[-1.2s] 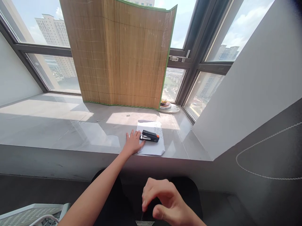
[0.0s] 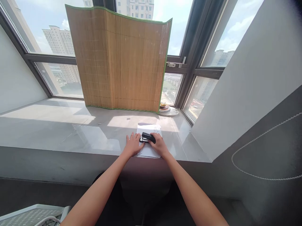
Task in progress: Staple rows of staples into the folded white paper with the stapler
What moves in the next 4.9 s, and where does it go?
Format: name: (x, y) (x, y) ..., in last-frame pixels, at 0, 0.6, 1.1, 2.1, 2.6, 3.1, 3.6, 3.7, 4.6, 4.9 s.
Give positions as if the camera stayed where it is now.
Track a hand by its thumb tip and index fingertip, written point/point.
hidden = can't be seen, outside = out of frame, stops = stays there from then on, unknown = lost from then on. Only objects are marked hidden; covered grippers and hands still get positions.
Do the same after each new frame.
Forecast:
black stapler with orange button: (148, 137) (147, 138) (147, 138) (147, 138) (147, 138) (148, 138) (172, 137) (176, 140) (165, 136) (165, 136)
left hand: (144, 142)/(141, 134) (144, 143)/(141, 135) (144, 142)/(141, 135) (144, 142)/(141, 135) (144, 142)/(141, 135) (144, 142)/(141, 135) (143, 142)/(141, 136) (144, 142)/(141, 136) (145, 143)/(143, 136) (155, 144)/(154, 140)
right hand: (149, 140)/(149, 135) (149, 141)/(148, 135) (149, 140)/(147, 134) (150, 141)/(148, 135) (150, 141)/(148, 135) (150, 141)/(148, 135) (175, 140)/(172, 134) (178, 141)/(176, 135) (168, 140)/(163, 132) (168, 139)/(163, 131)

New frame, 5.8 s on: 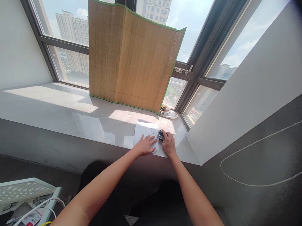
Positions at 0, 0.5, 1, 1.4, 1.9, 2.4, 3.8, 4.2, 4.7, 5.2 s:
black stapler with orange button: (161, 135) (160, 135) (160, 135) (159, 135) (159, 135) (163, 135) (166, 135) (158, 133) (145, 134) (144, 135)
left hand: (156, 148)/(158, 141) (156, 148)/(158, 140) (156, 148)/(157, 140) (156, 148)/(157, 140) (155, 148)/(157, 140) (155, 148)/(156, 140) (154, 146)/(153, 142) (151, 141)/(150, 145) (132, 126)/(136, 128) (132, 126)/(134, 127)
right hand: (164, 138)/(162, 130) (163, 137)/(160, 129) (164, 138)/(160, 130) (164, 138)/(159, 131) (164, 139)/(158, 131) (168, 139)/(164, 130) (167, 138)/(168, 135) (158, 135)/(159, 133) (147, 135)/(147, 133) (150, 133)/(148, 133)

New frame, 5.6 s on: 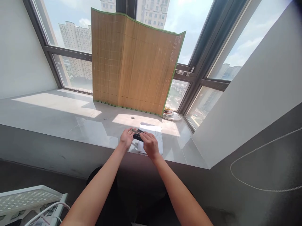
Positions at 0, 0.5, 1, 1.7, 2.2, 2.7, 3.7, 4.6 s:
black stapler with orange button: (139, 135) (148, 136) (150, 140) (150, 140) (150, 140) (150, 140) (150, 138) (152, 138)
strip of staples: (133, 118) (133, 118) (133, 118) (133, 118) (133, 117) (135, 122) (140, 135) hidden
strip of staples: hidden (130, 138) hidden hidden (170, 125) stops
left hand: (126, 129)/(132, 128) (125, 130)/(130, 128) (124, 130)/(129, 127) (130, 130)/(131, 130) (133, 119)/(133, 116) (136, 124)/(136, 121) (144, 136)/(144, 137) (144, 137)/(145, 137)
right hand: (144, 139)/(139, 135) (149, 140)/(149, 135) (127, 138)/(124, 140) (171, 127)/(170, 127) (173, 127)/(173, 125) (172, 128)/(172, 127) (150, 141)/(149, 135) (151, 140)/(151, 135)

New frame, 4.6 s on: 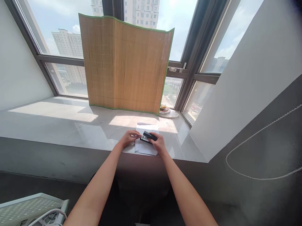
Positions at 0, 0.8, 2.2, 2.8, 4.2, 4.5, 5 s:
black stapler with orange button: (149, 137) (145, 142) (162, 132) (161, 131) (144, 131) (165, 133) (122, 130)
folded white paper: (147, 140) (147, 140) (149, 140) (149, 141) (147, 139) (167, 142) (169, 144)
left hand: (141, 137)/(142, 137) (139, 148)/(144, 134) (156, 148)/(161, 141) (157, 147)/(161, 141) (132, 124)/(134, 128) (125, 131)/(126, 129) (107, 131)/(107, 127)
right hand: (148, 139)/(148, 134) (144, 146)/(143, 140) (168, 136)/(163, 131) (169, 137)/(162, 132) (146, 135)/(146, 131) (164, 137)/(164, 133) (165, 127)/(166, 123)

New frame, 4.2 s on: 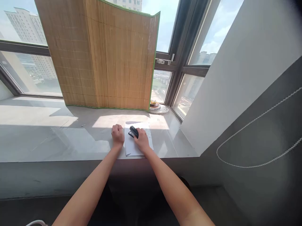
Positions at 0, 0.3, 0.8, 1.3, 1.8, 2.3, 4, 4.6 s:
black stapler with orange button: (134, 132) (156, 133) (107, 134) (107, 134) (107, 134) (107, 134) (134, 136) (134, 138)
folded white paper: (138, 139) (159, 141) (161, 141) (126, 142) (109, 143) (115, 143) (136, 142) (136, 142)
left hand: (119, 126)/(122, 129) (112, 134)/(113, 130) (89, 136)/(90, 131) (89, 136)/(90, 132) (89, 135)/(90, 132) (89, 136)/(90, 132) (128, 140)/(135, 132) (130, 141)/(134, 132)
right hand: (136, 135)/(135, 131) (156, 136)/(155, 131) (156, 124)/(157, 120) (124, 124)/(127, 119) (108, 123)/(109, 118) (116, 132)/(114, 129) unknown

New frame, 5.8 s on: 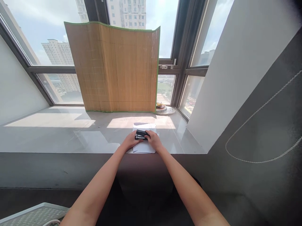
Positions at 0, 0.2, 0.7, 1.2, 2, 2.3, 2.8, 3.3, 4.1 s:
black stapler with orange button: (142, 135) (143, 134) (143, 134) (143, 135) (126, 139) (143, 132) stops
strip of staples: hidden hidden hidden hidden hidden (120, 140) (121, 141) (127, 139) (161, 119)
left hand: (142, 139)/(141, 134) (141, 139)/(141, 134) (139, 138)/(134, 131) (123, 130)/(126, 128) (112, 138)/(121, 129) (112, 138)/(122, 130) (114, 136)/(122, 128) (115, 135)/(122, 130) (121, 134)/(125, 133)
right hand: (146, 135)/(143, 132) (147, 136)/(147, 131) (147, 135)/(151, 136) (145, 138)/(145, 134) (134, 144)/(128, 142) (145, 135)/(147, 132) (123, 142)/(120, 142) (129, 139)/(127, 140) (163, 120)/(162, 120)

